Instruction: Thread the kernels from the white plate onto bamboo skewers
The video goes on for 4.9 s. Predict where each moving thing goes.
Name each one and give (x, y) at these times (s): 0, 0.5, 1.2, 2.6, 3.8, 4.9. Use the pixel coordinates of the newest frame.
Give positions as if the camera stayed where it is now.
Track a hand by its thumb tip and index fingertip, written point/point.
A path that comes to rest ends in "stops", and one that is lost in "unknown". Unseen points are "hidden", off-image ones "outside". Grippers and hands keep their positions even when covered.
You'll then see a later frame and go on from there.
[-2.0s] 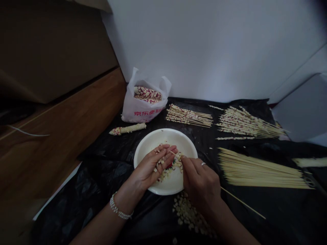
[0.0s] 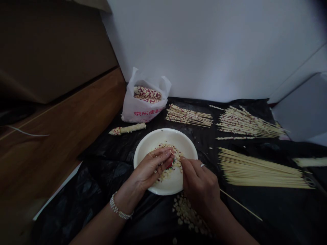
bamboo skewer with corn kernels: (221, 190) (220, 189) (222, 190) (223, 190) (220, 191) (195, 158)
handful of corn kernels: (160, 166) (163, 162) (160, 164) (160, 165) (160, 168) (151, 159)
left hand: (170, 153)/(171, 150) (169, 154)/(173, 147) (169, 152)/(170, 148) (169, 150)/(170, 147) (173, 155)/(172, 154) (154, 142)/(154, 140)
right hand: (185, 167)/(180, 159) (185, 166)/(180, 155) (185, 166)/(180, 155) (186, 167)/(180, 155) (184, 167)/(181, 156) (190, 162)/(193, 157)

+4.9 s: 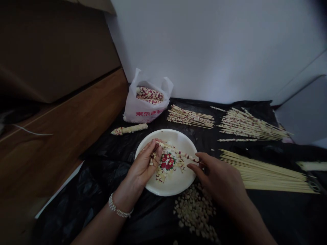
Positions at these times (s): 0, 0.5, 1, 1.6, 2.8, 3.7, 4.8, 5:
bamboo skewer with corn kernels: (197, 160) (194, 163) (198, 161) (223, 175) (226, 189) (228, 196) (224, 198) (224, 198)
handful of corn kernels: (153, 159) (154, 160) (156, 162) (167, 169) (168, 160) (163, 166) (165, 170) (165, 170)
left hand: (156, 143)/(155, 140) (158, 144)/(159, 142) (161, 146)/(162, 143) (172, 152)/(174, 149) (170, 155)/(173, 148) (168, 155)/(170, 149) (172, 159)/(175, 152) (173, 158)/(176, 152)
right hand: (192, 164)/(195, 158) (193, 167)/(191, 172) (196, 164)/(194, 164) (183, 168)/(180, 154) (187, 166)/(180, 156) (188, 170)/(183, 160) (183, 172)/(179, 162) (185, 170)/(181, 160)

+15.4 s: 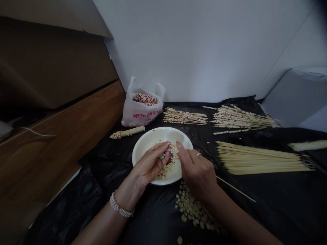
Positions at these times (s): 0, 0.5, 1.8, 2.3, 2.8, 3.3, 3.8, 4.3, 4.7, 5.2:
left hand: (168, 146)/(167, 142) (173, 148)/(172, 148) (165, 145)/(167, 139) (167, 146)/(170, 141) (167, 146)/(168, 141) (169, 147)/(169, 142) (170, 146)/(169, 144) (174, 150)/(172, 150) (168, 155)/(169, 140) (163, 145)/(167, 139)

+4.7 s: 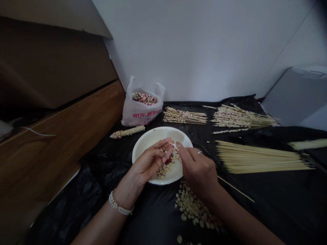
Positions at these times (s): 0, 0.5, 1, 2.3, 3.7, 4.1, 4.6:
bamboo skewer with corn kernels: (218, 177) (217, 177) (217, 176) (217, 176) (219, 176) (191, 149) (190, 148)
handful of corn kernels: (164, 150) (162, 151) (162, 154) (162, 155) (160, 154) (148, 146) (151, 148)
left hand: (168, 154)/(169, 140) (163, 144)/(167, 138) (164, 145)/(167, 139) (165, 145)/(166, 140) (162, 143)/(161, 139) (148, 136)/(148, 131) (151, 138)/(151, 134)
right hand: (183, 154)/(177, 144) (182, 156)/(176, 145) (182, 156)/(176, 145) (183, 155)/(176, 145) (179, 154)/(178, 140) (191, 153)/(194, 154) (193, 152)/(194, 158)

